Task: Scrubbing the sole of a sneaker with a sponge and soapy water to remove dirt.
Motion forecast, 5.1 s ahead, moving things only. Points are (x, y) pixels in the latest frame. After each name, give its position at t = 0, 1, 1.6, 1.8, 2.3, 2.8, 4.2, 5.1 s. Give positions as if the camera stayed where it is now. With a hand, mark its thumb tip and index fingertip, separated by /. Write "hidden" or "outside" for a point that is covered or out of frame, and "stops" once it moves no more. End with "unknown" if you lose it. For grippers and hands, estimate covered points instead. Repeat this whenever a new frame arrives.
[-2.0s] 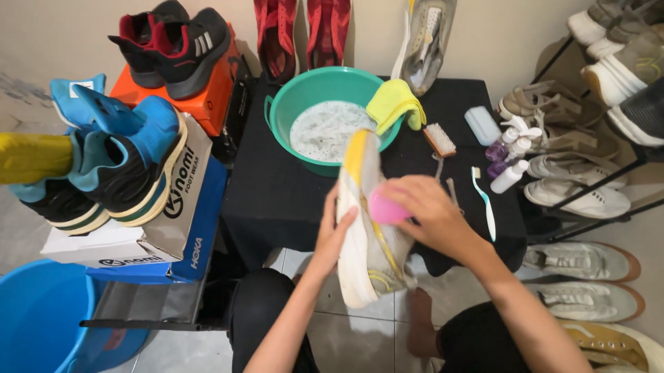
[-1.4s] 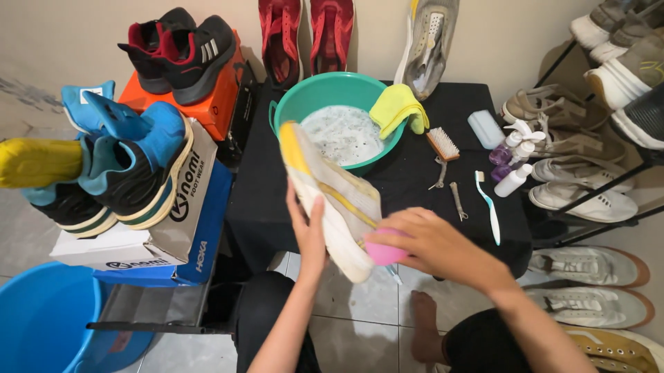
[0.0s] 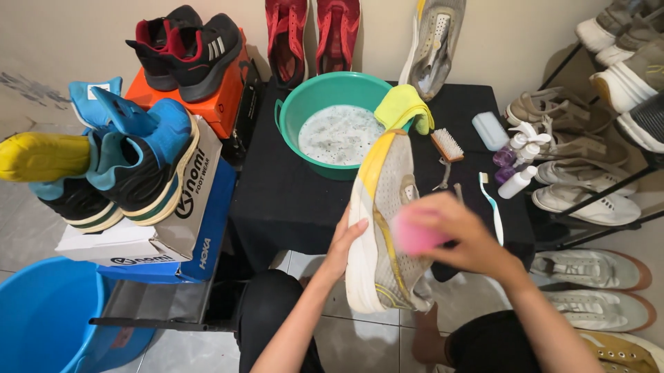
beige and yellow sneaker: (384, 223) (396, 241) (392, 240) (390, 234) (377, 226) (371, 230) (389, 242) (414, 209)
pink scrub brush: (418, 232) (468, 167) (437, 196) (460, 168) (418, 245) (406, 215) (434, 193) (477, 180)
left hand: (369, 221)/(358, 190) (376, 222)/(369, 212) (358, 213)/(370, 213) (349, 207)/(368, 208) (342, 200)/(369, 203) (351, 204)/(370, 205) (367, 211)/(369, 203) (340, 207)/(348, 208)
right hand: (412, 255)/(407, 222) (446, 176)/(470, 145) (415, 214)/(430, 176) (445, 172)/(466, 139) (405, 272)/(411, 225) (393, 228)/(400, 201) (451, 174)/(424, 174) (488, 160)/(470, 159)

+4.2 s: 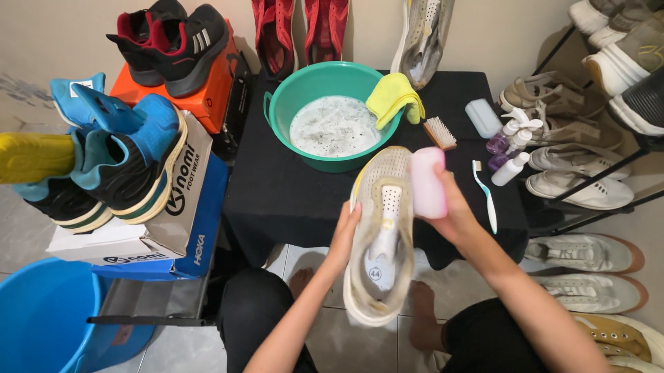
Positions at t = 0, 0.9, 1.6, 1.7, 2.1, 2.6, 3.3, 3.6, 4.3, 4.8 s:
beige and yellow sneaker: (382, 234) (408, 200) (414, 198) (414, 199) (414, 197) (404, 194) (387, 202) (381, 197) (392, 186) (380, 197)
pink scrub brush: (427, 183) (471, 169) (478, 172) (478, 172) (479, 171) (469, 171) (413, 183) (400, 199) (380, 215) (410, 186)
left hand: (360, 203)/(362, 195) (332, 200)/(340, 201) (354, 220)/(352, 215) (358, 220)/(357, 219) (362, 205)/(342, 169) (378, 210)/(355, 191) (351, 199)/(348, 201) (352, 202)/(346, 202) (355, 215)/(346, 206) (348, 205)/(342, 202)
right hand: (444, 163)/(417, 164) (482, 148)/(463, 148) (491, 146)/(471, 152) (492, 146)/(473, 152) (495, 144)/(478, 150) (487, 146)/(461, 151) (393, 197)/(417, 165) (383, 215)/(395, 181) (384, 225)/(372, 208) (409, 198)/(395, 184)

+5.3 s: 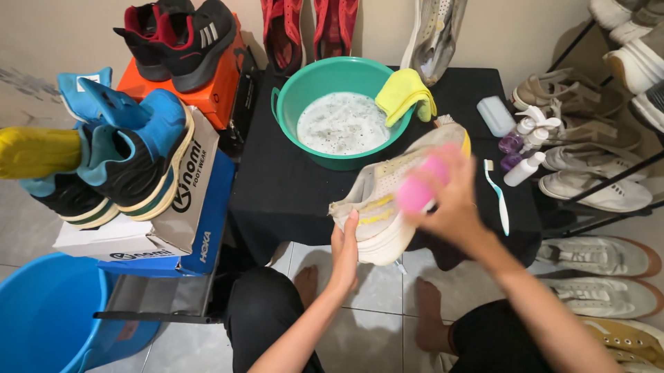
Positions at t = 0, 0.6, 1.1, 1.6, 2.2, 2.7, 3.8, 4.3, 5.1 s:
beige and yellow sneaker: (388, 199) (398, 197) (413, 183) (396, 195) (390, 201) (390, 203) (394, 199) (402, 202) (400, 203)
pink scrub brush: (423, 183) (438, 188) (402, 226) (421, 211) (435, 194) (438, 189) (417, 210) (445, 182) (434, 199)
left hand: (358, 208)/(349, 201) (370, 219)/(358, 205) (361, 226)/(367, 217) (351, 224)/(360, 213) (346, 220)/(354, 213) (358, 209)/(342, 204) (412, 261)/(367, 205) (411, 256)/(366, 205) (416, 260)/(373, 206)
right hand: (395, 211)/(406, 170) (402, 218)/(428, 170) (385, 256)/(378, 227) (400, 233)/(399, 206) (407, 219)/(422, 177) (416, 202)/(432, 167) (395, 229)/(411, 190) (436, 191)/(447, 163) (410, 212)/(428, 174)

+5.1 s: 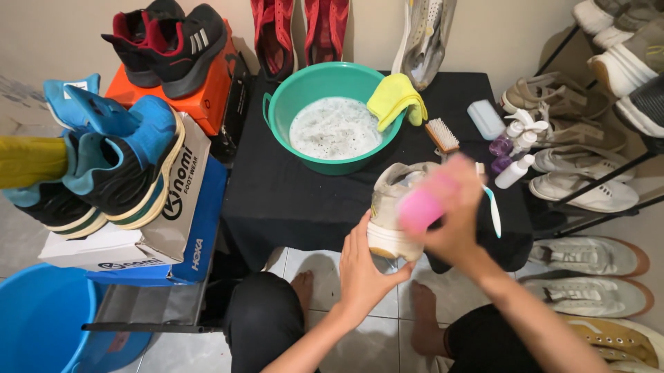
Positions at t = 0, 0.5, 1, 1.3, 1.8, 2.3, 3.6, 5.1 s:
beige and yellow sneaker: (394, 207) (405, 218) (410, 211) (407, 211) (402, 202) (392, 201) (380, 196) (377, 195)
pink scrub brush: (427, 203) (435, 185) (464, 170) (446, 180) (449, 193) (418, 209) (412, 189) (421, 160)
left hand: (411, 265)/(368, 211) (419, 274)/(379, 218) (420, 271)/(379, 214) (417, 268)/(378, 213) (412, 257)/(367, 209) (413, 254)/(362, 206) (396, 237)/(344, 208) (382, 237)/(337, 211)
right hand: (405, 217)/(422, 179) (417, 203)/(426, 163) (439, 179)/(458, 149) (424, 195)/(438, 157) (431, 197)/(451, 170) (392, 224)/(414, 189) (387, 205)/(402, 175) (406, 169)/(417, 145)

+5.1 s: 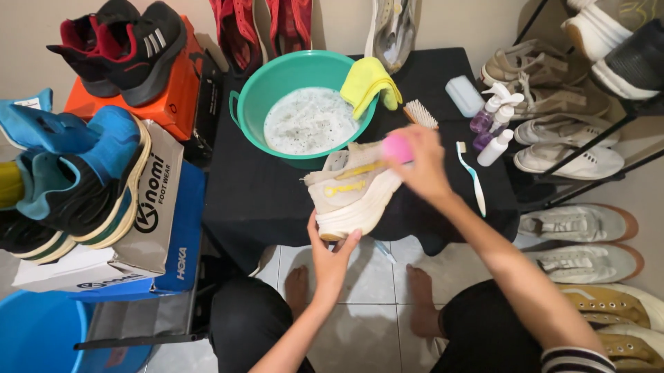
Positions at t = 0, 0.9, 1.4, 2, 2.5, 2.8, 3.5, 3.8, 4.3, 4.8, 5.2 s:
beige and yellow sneaker: (355, 189) (344, 185) (341, 190) (340, 192) (350, 189) (347, 189) (384, 202) (381, 205) (376, 209) (379, 218) (388, 216)
pink scrub brush: (397, 149) (395, 151) (399, 152) (379, 185) (424, 143) (394, 162) (445, 171) (445, 173) (420, 190) (423, 167) (415, 207)
left hand: (363, 232)/(317, 209) (334, 232)/(298, 217) (342, 233)/(299, 217) (339, 239)/(301, 218) (346, 239)/(302, 217) (357, 227)/(307, 215) (406, 250)/(341, 206) (407, 249)/(344, 204) (403, 253)/(347, 201) (402, 254)/(344, 202) (381, 272)/(369, 204)
right hand: (382, 160)/(392, 134) (384, 160)/(399, 135) (384, 167)/(393, 139) (372, 206)/(372, 168) (417, 151)/(426, 130) (378, 174)/(389, 147) (438, 197)/(444, 139) (387, 203)/(411, 151) (390, 236)/(377, 187) (388, 206)/(375, 161) (410, 247)/(398, 203)

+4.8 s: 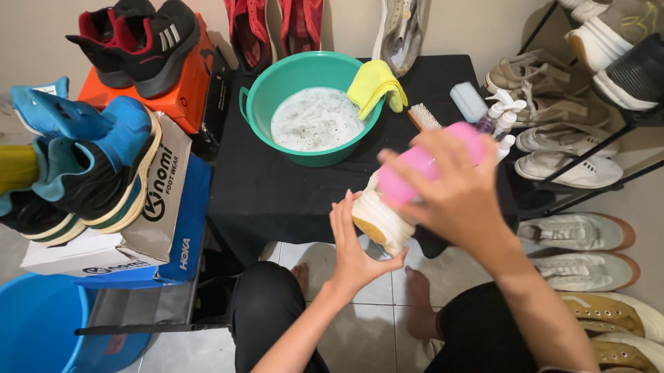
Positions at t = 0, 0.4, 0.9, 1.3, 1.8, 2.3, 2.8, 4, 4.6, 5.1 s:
beige and yellow sneaker: (384, 212) (393, 210) (409, 218) (381, 191) (386, 192) (425, 210) (438, 185) (289, 219) (284, 219) (276, 213)
pink scrub brush: (431, 163) (421, 201) (425, 172) (471, 128) (456, 199) (503, 221) (516, 160) (345, 112) (323, 110) (323, 124)
left hand: (404, 249)/(351, 194) (382, 265)/(375, 198) (368, 270)/(376, 215) (385, 237)/(337, 196) (407, 242)/(346, 199) (427, 277)/(408, 181) (449, 232)/(413, 146) (322, 257)/(245, 218) (304, 267)/(241, 216) (293, 256)/(228, 206)
right hand: (395, 200)/(385, 154) (414, 239)/(405, 196) (416, 190)/(411, 164) (521, 105)/(462, 101) (502, 179)/(423, 186) (523, 217)/(482, 235) (568, 137)/(500, 141) (349, 116)/(346, 114) (321, 122)/(337, 106) (329, 133)/(339, 122)

